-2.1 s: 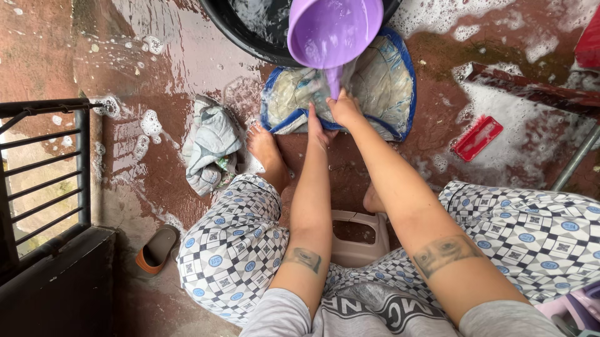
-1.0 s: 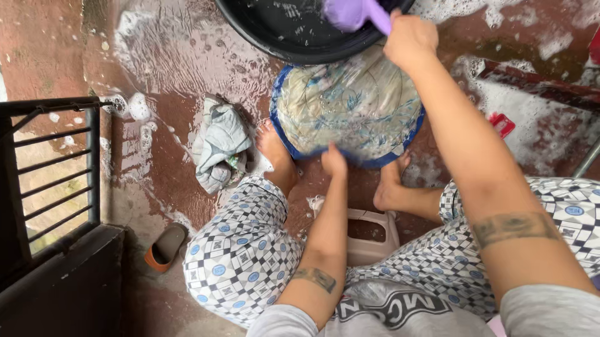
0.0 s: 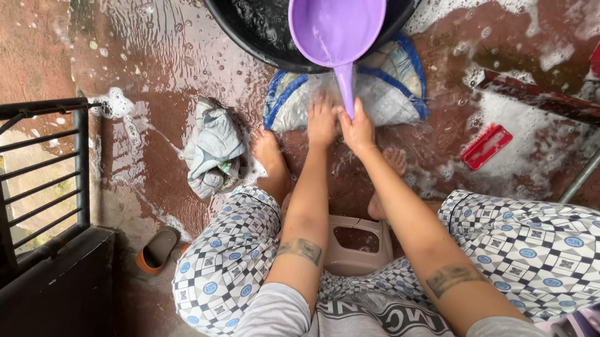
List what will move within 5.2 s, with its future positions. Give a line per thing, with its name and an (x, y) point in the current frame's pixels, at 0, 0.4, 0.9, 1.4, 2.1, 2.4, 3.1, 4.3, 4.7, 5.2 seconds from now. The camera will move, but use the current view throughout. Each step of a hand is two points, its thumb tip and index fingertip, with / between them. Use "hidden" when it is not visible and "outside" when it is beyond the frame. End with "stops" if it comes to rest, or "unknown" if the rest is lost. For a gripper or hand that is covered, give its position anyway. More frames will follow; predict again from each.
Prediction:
purple plastic water dipper: (337, 28) (341, 17) (341, 17) (341, 17) (341, 17) (341, 17) (341, 17) (314, 40) (339, 53) (337, 52)
oval mat with blue trim: (345, 97) (350, 104) (352, 133) (350, 126) (348, 115) (338, 119) (315, 127) (328, 123) (331, 138) (330, 133)
left hand: (337, 115)/(337, 98) (333, 124)/(335, 119) (346, 162)/(335, 130) (336, 139)/(332, 107) (325, 113)/(330, 93) (320, 143)/(318, 127) (326, 147)/(308, 133) (339, 126)/(324, 120) (330, 116)/(330, 108) (327, 110)/(327, 105)
right hand: (340, 109)/(352, 99) (356, 124)/(365, 98) (360, 148)/(366, 120) (361, 139)/(356, 107) (361, 124)/(362, 95) (352, 112)/(360, 114) outside/(301, 9) (347, 100)/(353, 85) (330, 109)/(349, 91) (328, 111)/(339, 101)

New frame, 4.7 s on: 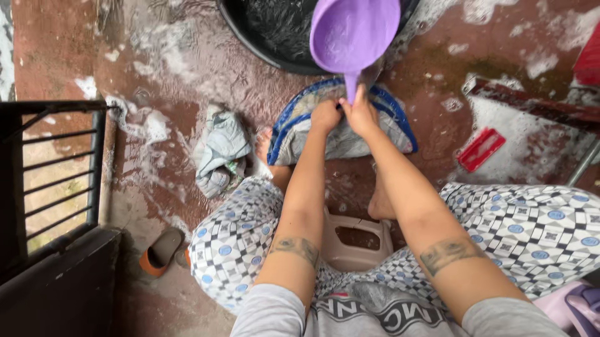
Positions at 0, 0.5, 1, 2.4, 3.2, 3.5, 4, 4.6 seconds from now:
purple plastic water dipper: (354, 32) (352, 33) (338, 34) hidden (360, 67) stops
oval mat with blue trim: (342, 131) (342, 127) (340, 127) (341, 126) (343, 144) (346, 128) (316, 126) (320, 131)
left hand: (342, 109)/(342, 102) (339, 103)/(339, 99) (332, 115)/(310, 83) (315, 143)/(323, 135) (312, 140)/(310, 131) (321, 136)/(310, 118) (287, 123)/(296, 111) (258, 139)/(284, 116)
right hand: (342, 99)/(362, 83) (340, 104)/(351, 94) (348, 91)/(358, 78) (361, 134)/(363, 127) (378, 133)/(395, 130) (380, 125)/(363, 129) (370, 146)/(319, 135) (358, 106)/(356, 83)

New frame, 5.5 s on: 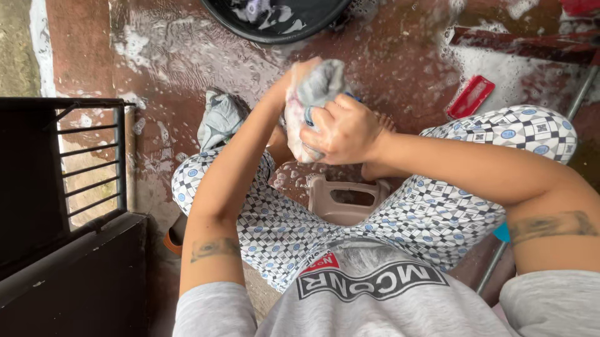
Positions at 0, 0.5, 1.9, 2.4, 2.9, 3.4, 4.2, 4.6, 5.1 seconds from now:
oval mat with blue trim: (314, 101) (324, 96) (410, 54) (399, 54) (371, 58) (364, 36) (369, 47) (389, 37) (341, 50)
left hand: (331, 85)/(327, 78) (334, 78)/(336, 73) (410, 99)/(419, 6) (398, 81)/(401, 19) (317, 71)/(301, 50) (349, 53)/(364, 63) (299, 59)/(327, 45) (306, 78)/(325, 82) (353, 97)/(359, 111)
right hand: (307, 149)/(310, 135) (329, 125)/(337, 96) (432, 13)/(415, 15) (409, 81)/(363, 88) (397, 56)/(368, 36) (371, 66)/(350, 55) (414, 22)/(368, 10) (380, 55)/(350, 36) (364, 86)/(326, 87)

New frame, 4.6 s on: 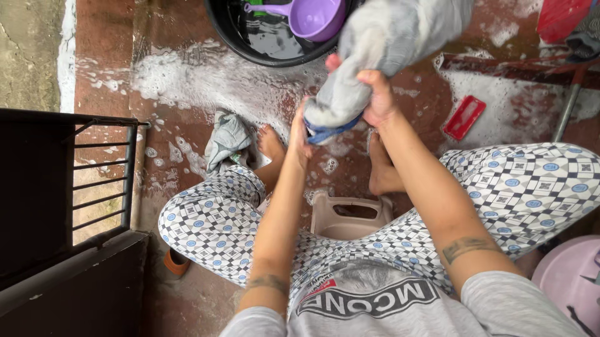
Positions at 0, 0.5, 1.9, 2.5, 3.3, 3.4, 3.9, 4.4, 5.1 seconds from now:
oval mat with blue trim: (375, 56) (332, 71) (321, 94) (330, 114) (337, 111) (337, 110) (329, 114) (334, 96) (338, 107)
left hand: (302, 100)/(322, 102) (349, 114)/(358, 127) (330, 32)/(322, 29) (331, 76)/(320, 63) (300, 44)/(306, 32) (320, 39)/(318, 28) (336, 65)/(332, 66) (340, 50)/(332, 51) (337, 44)/(332, 45)
right hand: (363, 74)/(335, 59) (352, 104)/(317, 106) (319, 130)/(321, 131) (320, 137)/(333, 118) (363, 119)/(319, 119) (352, 130)/(313, 113) (315, 140)/(320, 121) (327, 130)/(324, 104) (350, 108)/(325, 120)

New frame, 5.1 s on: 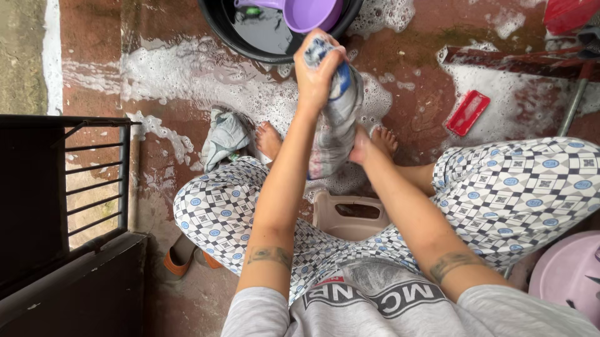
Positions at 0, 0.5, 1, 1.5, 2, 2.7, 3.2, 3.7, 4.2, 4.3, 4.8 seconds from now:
oval mat with blue trim: (336, 112) (333, 125) (319, 92) (327, 96) (340, 77) (335, 90) (336, 89) (331, 87) (337, 72) (341, 70) outside
left hand: (339, 49)/(334, 50) (295, 106)/(292, 99) (237, 51)/(242, 55) outside/(348, 1) (414, 27)/(405, 28) (408, 48)/(399, 40) (402, 42)/(392, 38) (393, 39)/(384, 36) outside outside outside
right hand: (346, 113)/(321, 123) (378, 100)/(344, 94) (376, 64)/(353, 38) (301, 191)/(293, 181) (287, 125)/(293, 117) (297, 126)/(299, 122) (299, 132)/(303, 126) (297, 135)/(302, 130) (346, 146)/(331, 135) (373, 127)/(358, 97) (549, 27)/outside

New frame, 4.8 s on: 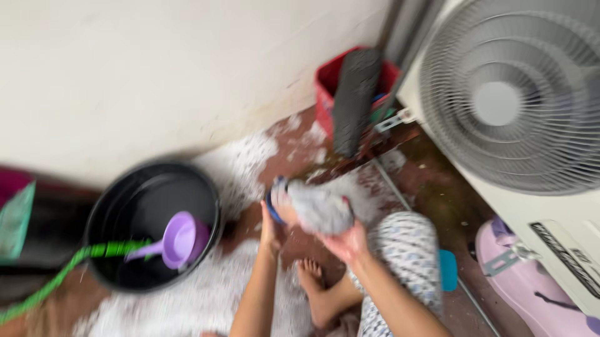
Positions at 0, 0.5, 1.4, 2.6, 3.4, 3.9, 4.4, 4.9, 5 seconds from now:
purple plastic water dipper: (183, 241) (183, 241) (183, 241) (183, 241) (183, 241) (183, 241) (208, 234) (204, 211) (211, 211)
oval mat with blue trim: (312, 206) (355, 106) (401, 148) (401, 148) (401, 148) (401, 148) hidden hidden hidden
gray stone-patterned mat: outside outside outside outside (279, 259) (276, 279) (279, 276) (286, 279) (291, 279)
left hand: (261, 200)/(285, 193) (316, 160)/(324, 161) (289, 235)/(292, 229) outside (302, 260)/(314, 254) (295, 306)/(288, 308) (294, 289)/(285, 294) (295, 283)/(293, 287) (296, 284)/(294, 293)
right hand: (343, 210)/(324, 198) (358, 148)/(347, 142) (256, 203)/(256, 212) (257, 300)/(258, 302) (298, 259)/(303, 253) (273, 246)/(277, 242) (231, 240)/(231, 242) (259, 190)/(254, 184) (263, 204)/(262, 197)

